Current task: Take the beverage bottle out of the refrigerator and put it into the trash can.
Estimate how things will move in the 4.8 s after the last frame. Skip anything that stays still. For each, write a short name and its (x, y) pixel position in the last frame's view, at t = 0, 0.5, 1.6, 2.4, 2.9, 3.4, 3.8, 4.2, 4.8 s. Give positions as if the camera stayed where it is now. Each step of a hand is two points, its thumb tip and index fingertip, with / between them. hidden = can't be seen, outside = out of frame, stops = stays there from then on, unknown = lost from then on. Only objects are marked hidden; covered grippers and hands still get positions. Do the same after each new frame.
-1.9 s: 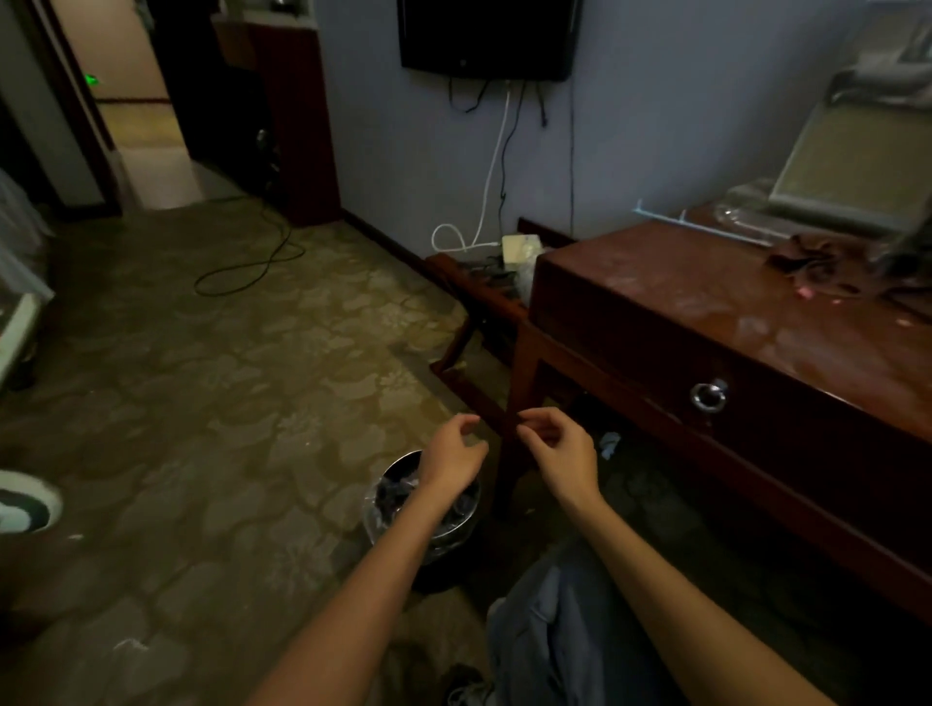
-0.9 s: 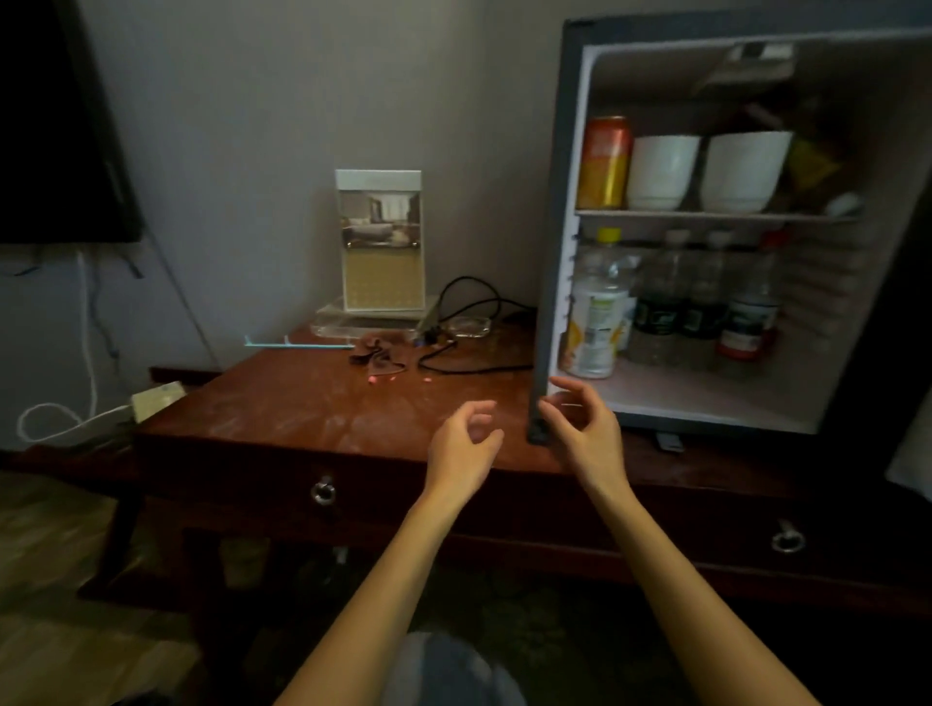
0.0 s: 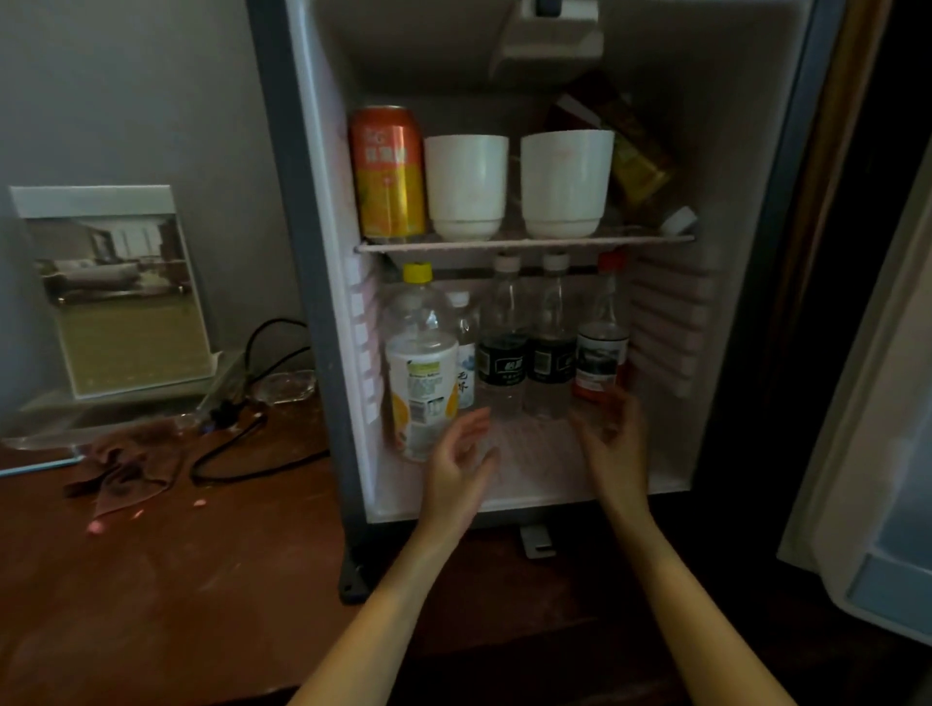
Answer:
red-capped clear water bottle: (601, 338) (599, 334) (479, 427) (419, 464) (418, 465) (417, 465) (411, 473) (369, 471) (204, 519)
yellow-capped Tropicana bottle: (422, 367) (422, 367) (422, 367) (427, 334) (450, 345) (489, 382) (494, 416) (462, 428) (327, 479)
left hand: (494, 454)/(491, 411) (506, 454)/(489, 407) (516, 477)/(479, 413) (456, 512)/(418, 462) (453, 515)/(417, 466) (451, 518)/(418, 466) (461, 518)/(419, 464) (404, 504)/(365, 455) (199, 559)/(191, 505)
right hand: (568, 409)/(598, 384) (579, 298)/(636, 279) (489, 311)/(458, 318) (413, 403)/(464, 363) (418, 408)/(448, 379) (449, 433)/(478, 393) (473, 484)/(489, 425) (450, 500)/(472, 437) (272, 645)/(323, 513)

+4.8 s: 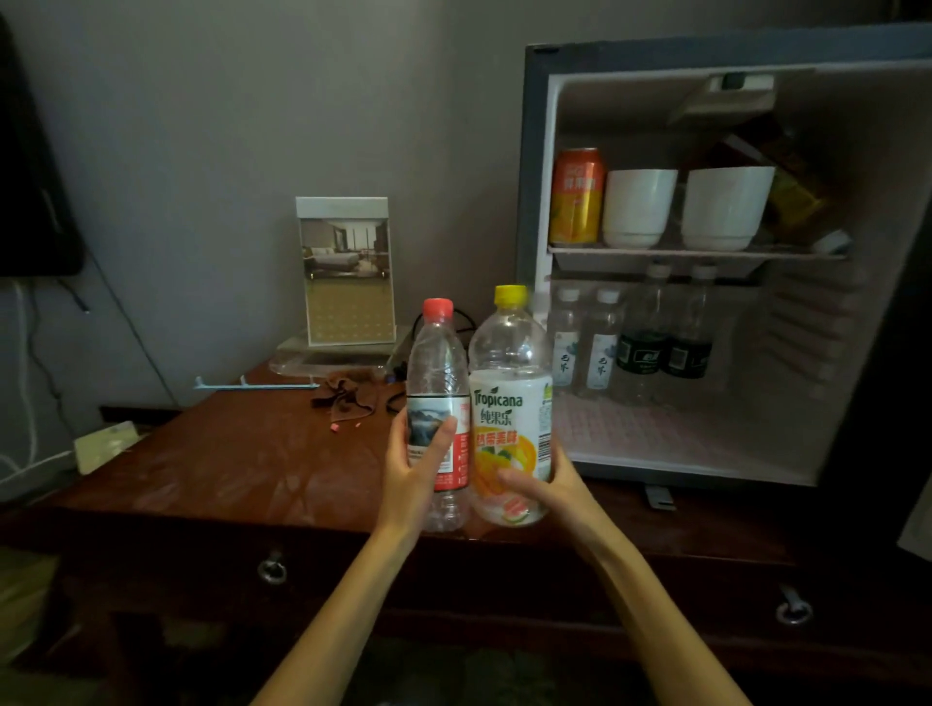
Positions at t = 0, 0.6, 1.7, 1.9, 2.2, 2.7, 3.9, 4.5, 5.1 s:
red-capped clear water bottle: (438, 416) (341, 444) outside outside outside outside outside outside hidden
yellow-capped Tropicana bottle: (511, 409) (416, 414) outside outside outside outside outside outside outside
left hand: (455, 428)/(438, 403) (352, 462)/(313, 440) outside outside outside outside outside outside outside
right hand: (497, 485)/(510, 429) (408, 488)/(435, 448) outside outside outside outside/(23, 667) outside outside outside

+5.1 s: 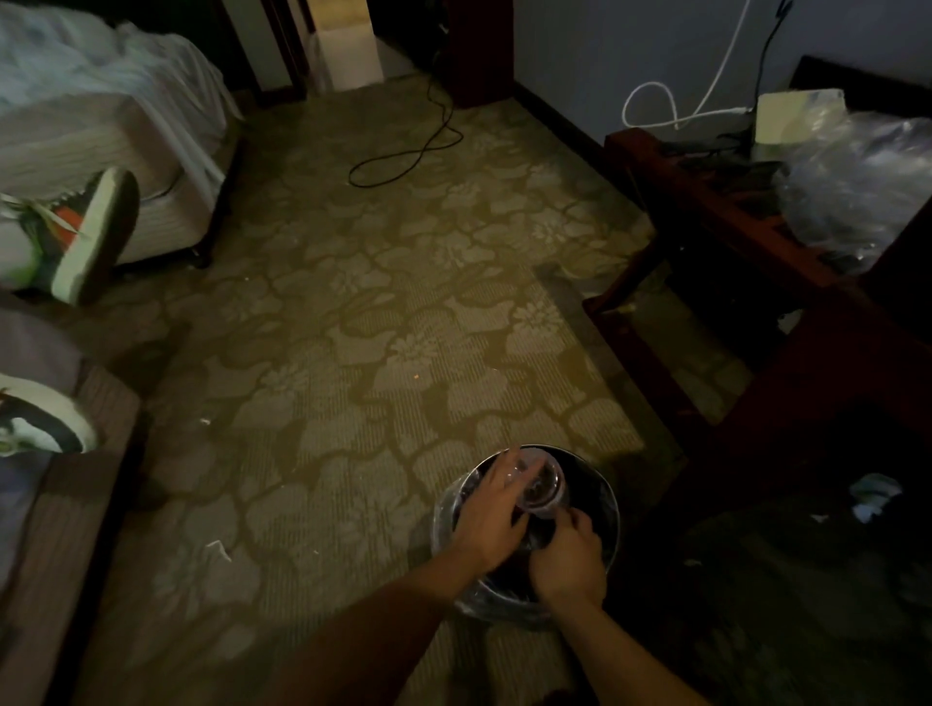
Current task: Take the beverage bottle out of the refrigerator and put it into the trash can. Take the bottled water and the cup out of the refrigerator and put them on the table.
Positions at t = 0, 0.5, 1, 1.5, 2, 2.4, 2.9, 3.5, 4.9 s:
yellow-capped Tropicana bottle: (537, 486) (526, 499) (524, 501) (512, 517) (512, 517) (512, 517) (512, 517) hidden hidden
left hand: (518, 508)/(538, 452) (500, 542)/(526, 488) (500, 533)/(518, 481) (530, 596)/(527, 559) (546, 678)/(560, 624) unknown
right hand: (537, 535)/(553, 499) (536, 535)/(534, 518) (570, 503)/(566, 500) (584, 537)/(585, 517) (667, 655)/(650, 611) unknown

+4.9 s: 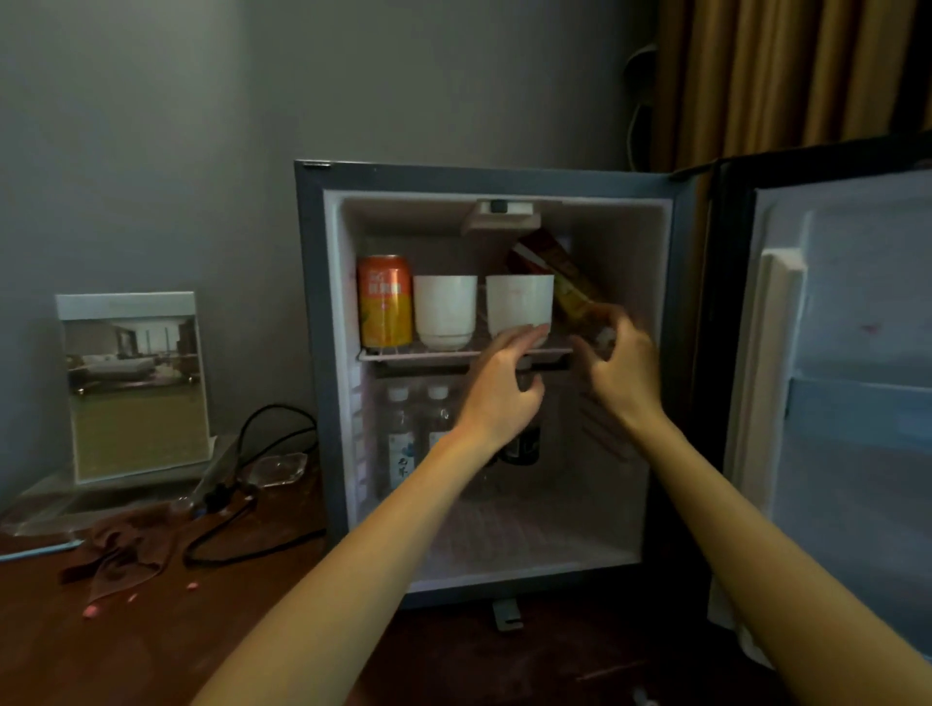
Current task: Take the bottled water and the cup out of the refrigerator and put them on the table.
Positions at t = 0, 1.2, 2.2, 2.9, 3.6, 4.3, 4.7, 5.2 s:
yellow and red drink bottle with white cap: (568, 287) (561, 276) (591, 320) (622, 282) (588, 334) (324, 436) outside outside
left hand: (539, 375)/(541, 323) (525, 380)/(540, 319) (542, 396)/(566, 309) (605, 362)/(596, 261) (601, 378)/(557, 299) (334, 448)/(304, 396) outside unknown
right hand: (572, 337)/(591, 309) (578, 322)/(586, 264) (578, 372)/(620, 309) (648, 304)/(674, 260) (622, 263)/(639, 236) (352, 352)/(332, 344) outside unknown

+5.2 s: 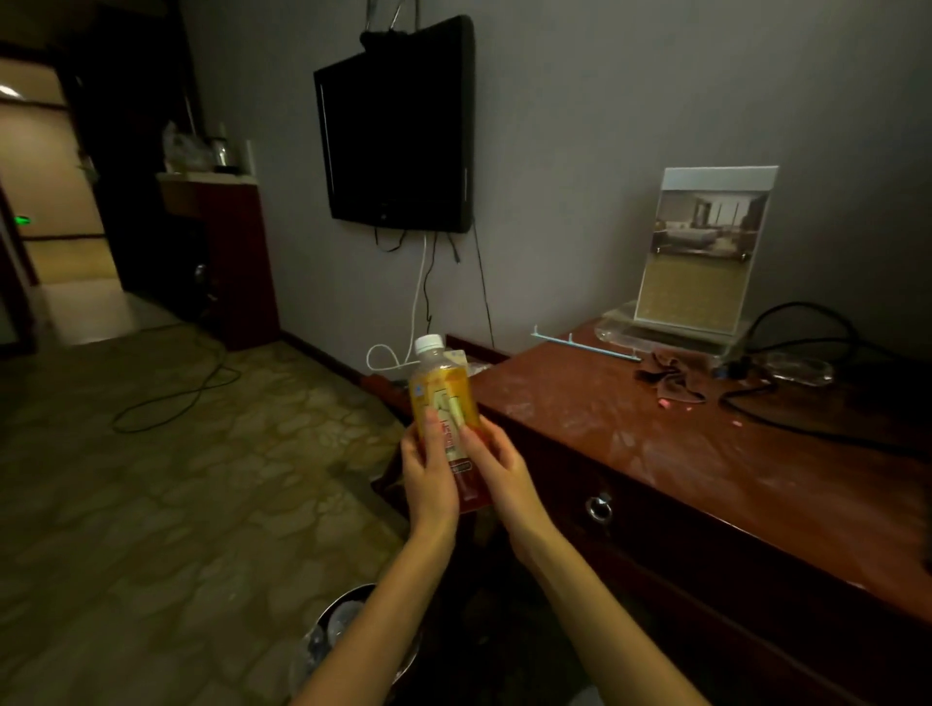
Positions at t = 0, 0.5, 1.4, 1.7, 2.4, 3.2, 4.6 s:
yellow and red drink bottle with white cap: (447, 422) (386, 504) (375, 633) (379, 634) (358, 648) (359, 648) hidden
left hand: (431, 413)/(431, 414) (363, 497)/(375, 510) (371, 639)/(363, 631) (363, 633)/(368, 636) (356, 653)/(351, 651) (356, 650)/(338, 656) (496, 542)/(491, 530)
right hand: (459, 434)/(459, 417) (379, 526)/(405, 501) (376, 627)/(382, 628) (362, 621)/(377, 626) (367, 626)/(364, 624) (380, 621)/(378, 623) (514, 546)/(515, 531)

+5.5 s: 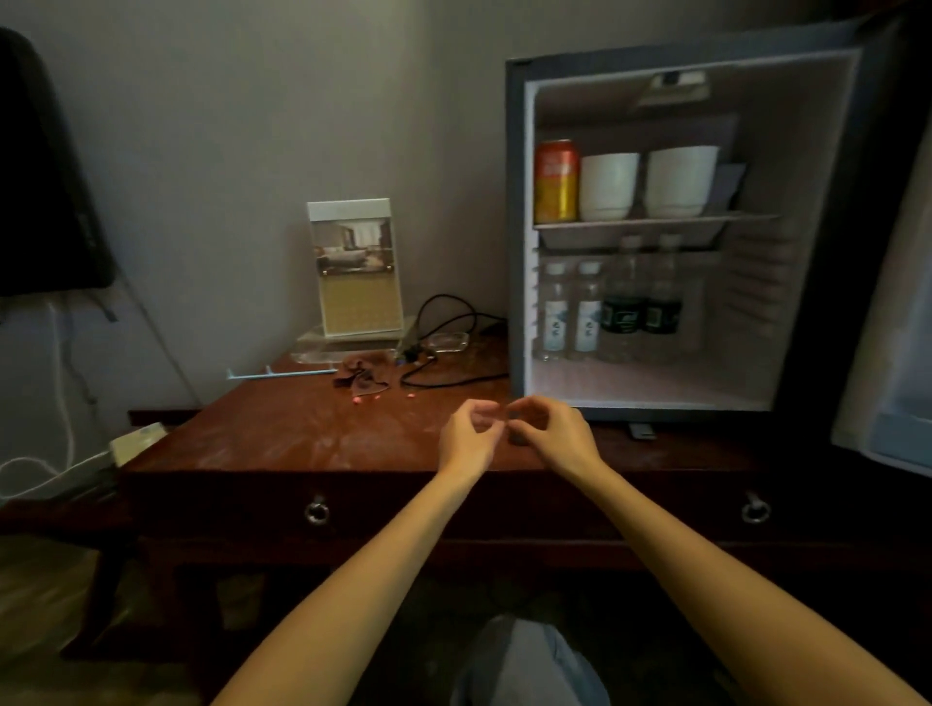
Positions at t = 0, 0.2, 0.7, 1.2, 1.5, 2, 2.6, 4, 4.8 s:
clear water bottle with dark green label: (623, 301) (623, 301) (623, 301) (623, 301) (623, 301) (631, 303) (637, 305) (644, 312) (622, 313)
clear water bottle with dark green label: (663, 303) (663, 303) (663, 303) (663, 303) (667, 305) (675, 307) (681, 306) (686, 303) (664, 307)
left hand: (500, 424)/(496, 410) (554, 428)/(550, 411) (614, 372)/(607, 347) (614, 343)/(601, 318) (615, 340)/(602, 313) (644, 342)/(613, 306) (651, 331)/(623, 307) (665, 333)/(643, 312) (651, 330)/(620, 313)
right hand: (506, 423)/(507, 413) (568, 422)/(569, 410) (636, 368)/(634, 361) (649, 324)/(684, 308) (645, 317)/(679, 298) (650, 316)/(681, 300) (654, 307)/(689, 293) (670, 301)/(680, 299) (646, 315)/(654, 306)

